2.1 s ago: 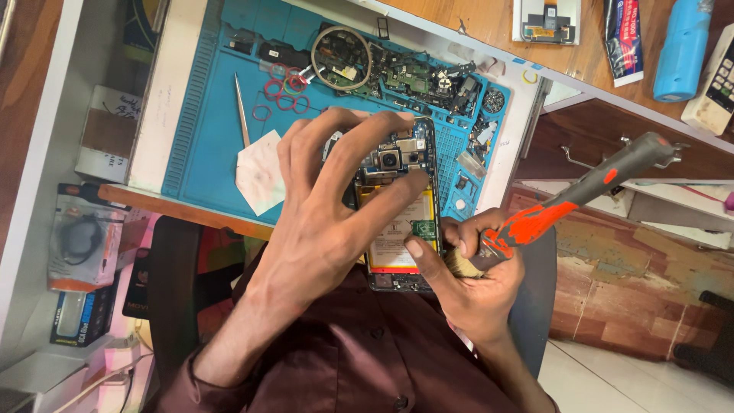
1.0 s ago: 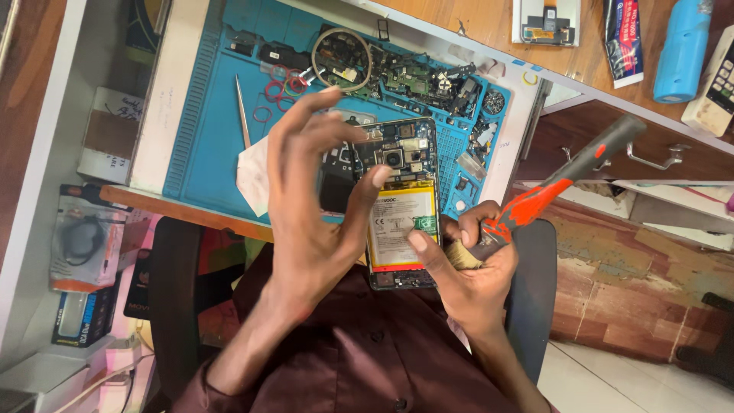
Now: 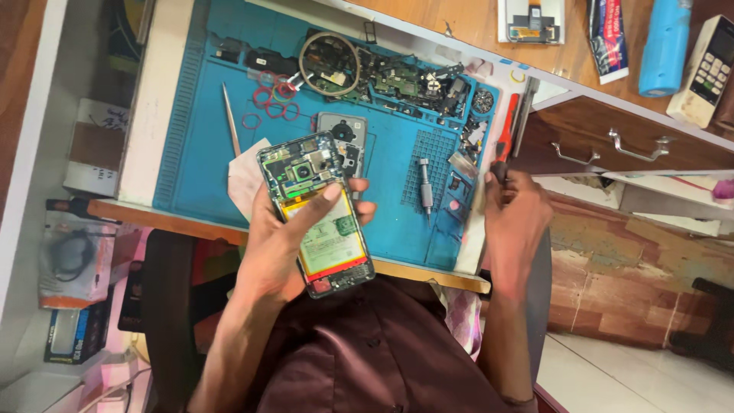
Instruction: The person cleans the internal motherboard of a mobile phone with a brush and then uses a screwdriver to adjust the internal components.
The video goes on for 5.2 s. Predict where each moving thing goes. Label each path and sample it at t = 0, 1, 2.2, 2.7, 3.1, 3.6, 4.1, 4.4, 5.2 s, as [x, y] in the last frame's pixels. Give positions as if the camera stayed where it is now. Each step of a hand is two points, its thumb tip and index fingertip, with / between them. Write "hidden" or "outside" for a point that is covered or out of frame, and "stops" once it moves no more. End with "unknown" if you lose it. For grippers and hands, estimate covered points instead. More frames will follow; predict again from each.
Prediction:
opened smartphone with exposed battery: [318, 213] [362, 249] [352, 241] [347, 235] [340, 233] [336, 234] [331, 232] stops
brush with red and gray handle: [502, 155] [495, 141] stops
silver precision screwdriver: [425, 188] [528, 151] [428, 157] [418, 149] [410, 154] [406, 142] [401, 145] [399, 147] [395, 146]
left hand: [336, 189]/[338, 159] [394, 234]/[395, 142] [383, 223]/[374, 146] [374, 212]/[364, 144] [364, 208]/[355, 140] [361, 210]/[352, 141] [355, 208]/[344, 139] stops
right hand: [488, 176]/[500, 175] [505, 157]/[649, 105] [421, 155]/[469, 109] [456, 144]/[474, 94] [454, 146]/[464, 101] [409, 141]/[455, 83] [419, 144]/[453, 92] [417, 144]/[445, 93] [417, 143]/[445, 91]

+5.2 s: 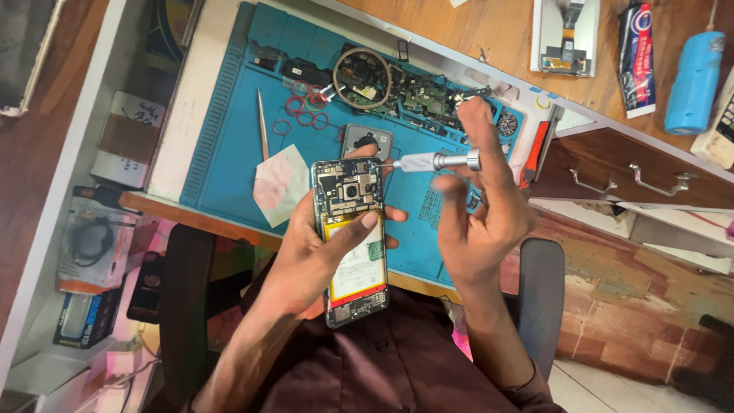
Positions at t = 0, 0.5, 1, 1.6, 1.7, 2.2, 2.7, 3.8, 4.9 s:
opened smartphone with exposed battery: [352, 240] [350, 240] [352, 239] [305, 223] [306, 225] [313, 242] [322, 245] [344, 254] [239, 238]
silver precision screwdriver: [431, 162] [428, 160] [426, 152] [381, 174] [369, 185] [408, 187] [458, 160] [458, 162] [403, 170]
left hand: [378, 218]/[371, 152] [376, 219]/[368, 152] [378, 215]/[369, 151] [334, 213]/[278, 134] [304, 195]/[285, 130] [247, 172]/[340, 134] [317, 204]/[355, 140] [349, 220]/[382, 154] [218, 203]/[244, 134]
right hand: [448, 159]/[483, 112] [446, 157]/[476, 109] [415, 166]/[469, 102] [372, 179]/[373, 161] [359, 198]/[370, 185] [394, 189]/[409, 182] [445, 172]/[524, 125] [440, 173]/[533, 124] [400, 171]/[398, 159]

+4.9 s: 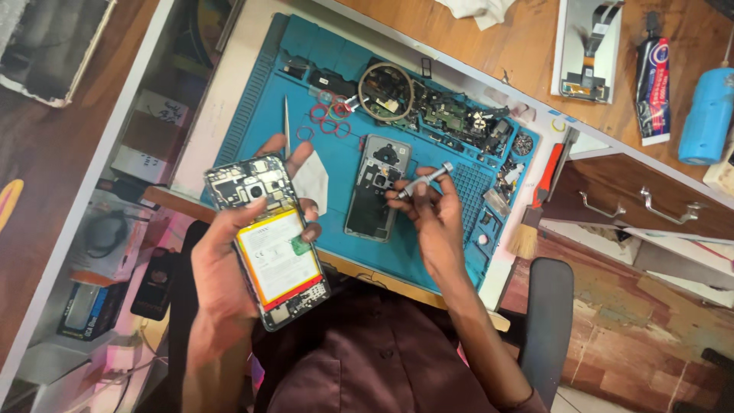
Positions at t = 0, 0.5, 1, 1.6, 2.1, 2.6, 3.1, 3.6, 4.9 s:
opened smartphone with exposed battery: [268, 240] [285, 243] [291, 242] [298, 243] [369, 256] [382, 261] [390, 269] [391, 268] [393, 263]
silver precision screwdriver: [422, 182] [422, 190] [423, 199] [452, 195] [495, 218] [490, 237] [538, 212] [583, 199] [582, 213]
left hand: [255, 204]/[279, 140] [276, 210]/[296, 151] [286, 209]/[302, 155] [295, 209]/[310, 154] [318, 182]/[399, 160] [327, 174]/[422, 169] [336, 178]/[430, 177] [335, 178]/[434, 178] [334, 167]/[439, 167]
right hand: [420, 183]/[418, 171] [424, 192]/[422, 185] [421, 200]/[424, 191] [460, 193]/[455, 186] [470, 203]/[541, 159] [472, 221]/[554, 175] [503, 207]/[589, 167] [533, 195]/[610, 158] [526, 205]/[610, 157]

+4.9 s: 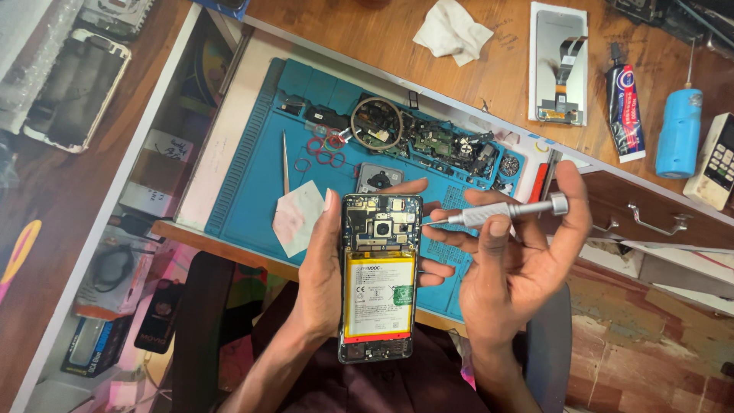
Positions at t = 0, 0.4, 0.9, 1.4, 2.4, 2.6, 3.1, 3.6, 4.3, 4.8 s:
opened smartphone with exposed battery: [380, 276] [379, 277] [380, 277] [383, 271] [401, 248] [397, 247] [395, 245] [397, 246] [390, 255] [398, 245]
silver precision screwdriver: [497, 215] [502, 204] [448, 233] [451, 240] stops
left hand: [322, 190]/[420, 187] [324, 189]/[423, 188] [308, 190]/[421, 190] [326, 187]/[416, 183] [389, 247]/[399, 222] [386, 237]/[394, 215] [374, 239]/[388, 213] [370, 256]/[388, 226] [366, 245]/[380, 219] [352, 241]/[371, 221]
right hand: [496, 217]/[569, 171] [519, 202]/[548, 157] [442, 233]/[449, 209] [437, 250]/[429, 238] [397, 284]/[396, 265] [393, 278]/[399, 265] [390, 278]/[397, 268] [392, 283]/[392, 266] [390, 287]/[384, 267] [394, 279]/[392, 259]

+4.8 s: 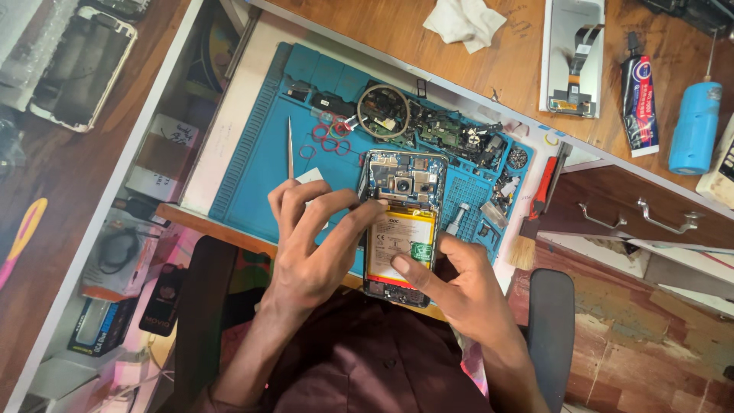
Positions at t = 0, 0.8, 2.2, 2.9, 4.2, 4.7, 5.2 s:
opened smartphone with exposed battery: [401, 229] [395, 236] [385, 237] [394, 227] [370, 243] [386, 255] [390, 250]
left hand: [356, 225]/[375, 204] [367, 227]/[380, 195] [362, 230]/[370, 215] [369, 224]/[372, 198] [382, 222]/[371, 186] [397, 229]/[397, 194] [352, 217]/[382, 172]
right hand: [398, 263]/[396, 244] [394, 270]/[389, 253] [389, 270]/[382, 254] [393, 261]/[387, 243] [408, 242]/[405, 250] [435, 216]/[436, 205] [405, 234]/[400, 203]

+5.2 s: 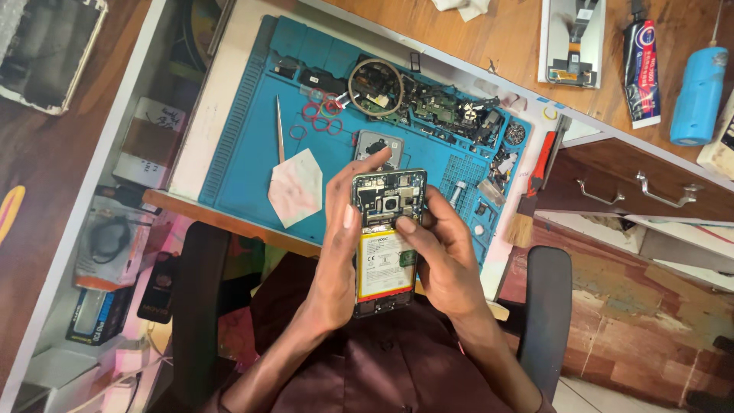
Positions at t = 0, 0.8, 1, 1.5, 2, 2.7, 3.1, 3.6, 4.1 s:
opened smartphone with exposed battery: [387, 242] [390, 239] [390, 239] [385, 242] [392, 241] [386, 240] [380, 233] [397, 224] [391, 248]
left hand: [346, 210]/[377, 159] [336, 209]/[387, 155] [336, 205]/[391, 150] [325, 203]/[378, 144] [323, 213]/[400, 158] [331, 194]/[390, 149] [322, 184]/[383, 138] [385, 234]/[352, 137] [362, 265]/[374, 237]
right hand: [403, 224]/[397, 191] [399, 227]/[402, 184] [399, 223]/[401, 185] [392, 230]/[396, 184] [386, 233]/[401, 184] [420, 220]/[406, 184] [411, 213]/[401, 173] [381, 260]/[398, 166] [382, 285]/[383, 190]

